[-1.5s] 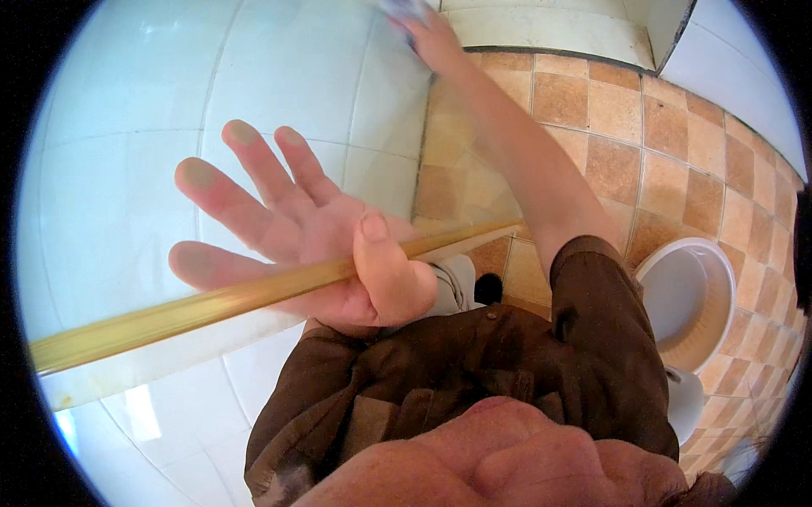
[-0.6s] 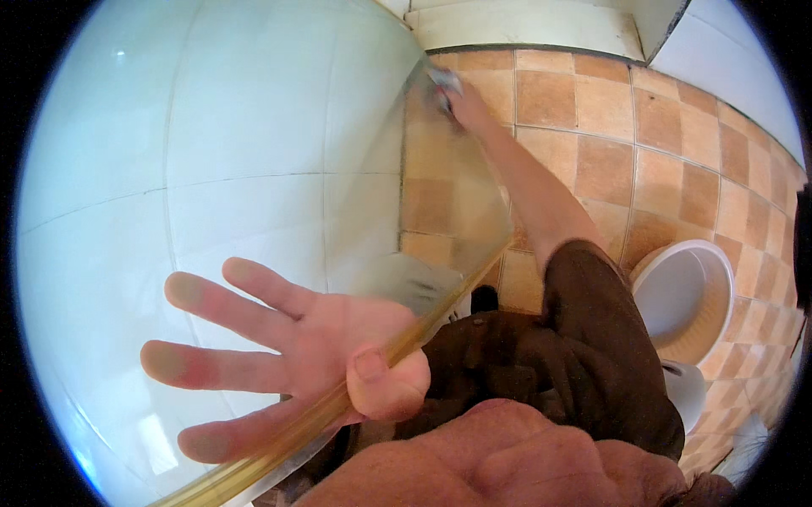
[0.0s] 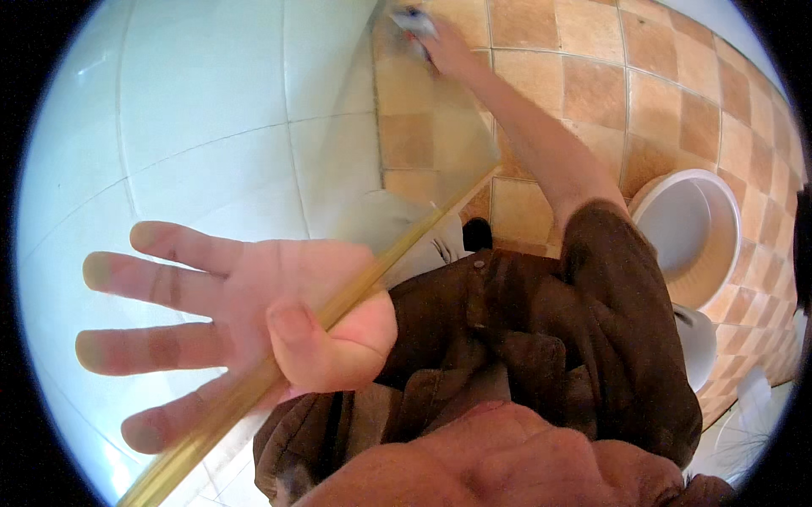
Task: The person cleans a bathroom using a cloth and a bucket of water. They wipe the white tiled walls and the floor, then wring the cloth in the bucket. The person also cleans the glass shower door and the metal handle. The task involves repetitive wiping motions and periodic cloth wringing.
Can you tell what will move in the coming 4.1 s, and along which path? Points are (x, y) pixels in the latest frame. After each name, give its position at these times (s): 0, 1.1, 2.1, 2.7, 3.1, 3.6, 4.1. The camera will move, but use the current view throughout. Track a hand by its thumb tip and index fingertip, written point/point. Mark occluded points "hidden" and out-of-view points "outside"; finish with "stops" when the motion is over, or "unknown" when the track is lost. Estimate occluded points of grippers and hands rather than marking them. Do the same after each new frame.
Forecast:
red, grey and navy cloth: (412, 25) (543, 97) hidden (278, 11) (461, 105) (489, 141) (580, 185)
left hand: (239, 305)/(128, 465) (238, 243)/(93, 384) (258, 210)/(85, 314) (214, 238)/(78, 378) (224, 204)/(62, 339) (190, 185)/(57, 331) (205, 167)/(73, 290)
right hand: (423, 46)/(425, 25) (533, 96)/(526, 18) outside (349, 26)/outside (468, 123)/(473, 96) (508, 161)/(503, 138) (583, 208)/(569, 193)

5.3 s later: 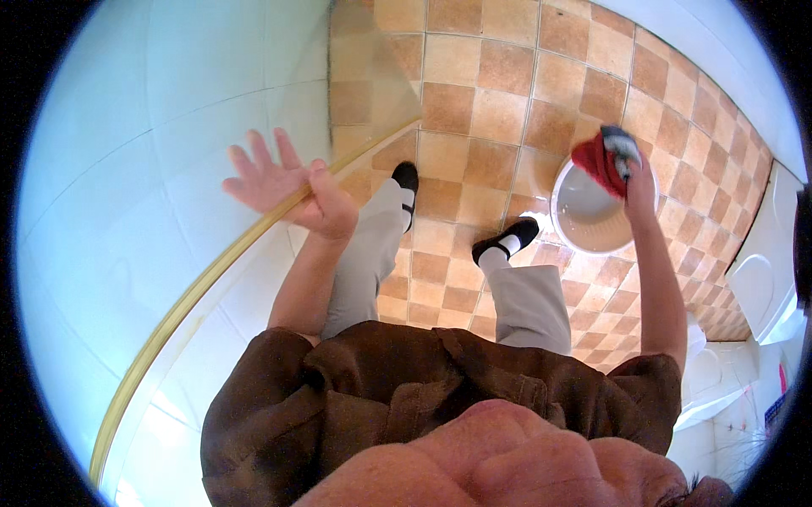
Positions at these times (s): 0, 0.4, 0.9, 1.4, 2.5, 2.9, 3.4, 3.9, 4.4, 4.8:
red, grey and navy cloth: (608, 158) (593, 336) (593, 378) (621, 306) hidden hidden hidden outside outside outside
left hand: (313, 167)/(218, 185) (321, 164)/(266, 134) (258, 212)/(274, 194) (381, 238)/(394, 218) (260, 368)/(257, 329) (287, 380)/(286, 345) (330, 376)/(334, 359) (448, 216)/(425, 211) (432, 181)/(411, 186) (410, 168)/(395, 173)
right hand: (628, 159)/(630, 143) (604, 333)/(605, 321) (607, 378)/(610, 363) (635, 316)/(641, 286) unknown

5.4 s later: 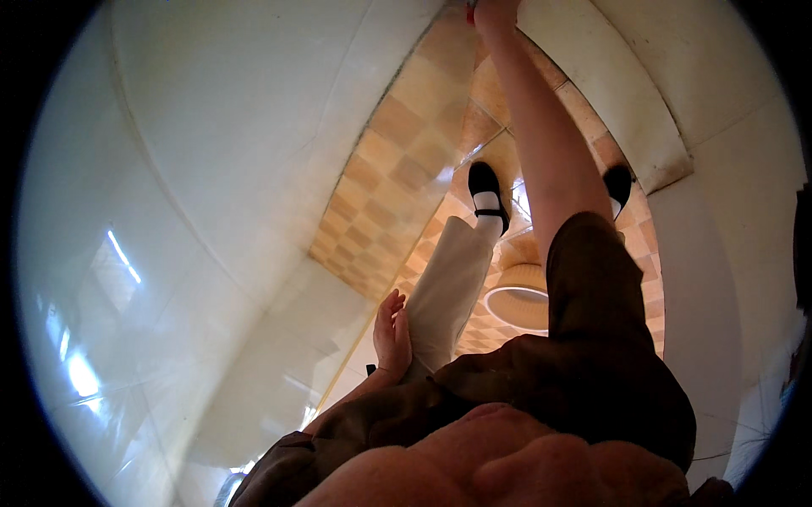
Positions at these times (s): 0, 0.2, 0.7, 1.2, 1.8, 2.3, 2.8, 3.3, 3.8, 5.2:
red, grey and navy cloth: (471, 13) (469, 76) (472, 90) (468, 91) (462, 94) (411, 205) (399, 294) (510, 350) (534, 392) (509, 364)
left hand: (402, 311)/(395, 293) (408, 309)/(402, 291) (410, 310)/(403, 291) (413, 312)/(406, 294) (422, 312)/(417, 293) (424, 305)/(417, 286) (431, 302)/(428, 279) (498, 325)/(520, 296) (545, 373)/(548, 367) (531, 354)/(539, 334)
right hand: outside (459, 75)/(468, 57) (461, 94)/(478, 85) (478, 19)/(479, 17) (454, 97)/(453, 91) (399, 210)/(409, 181) (400, 304)/(395, 268) (543, 383)/(534, 360) (551, 404)/(556, 388) (500, 382)/(504, 372)

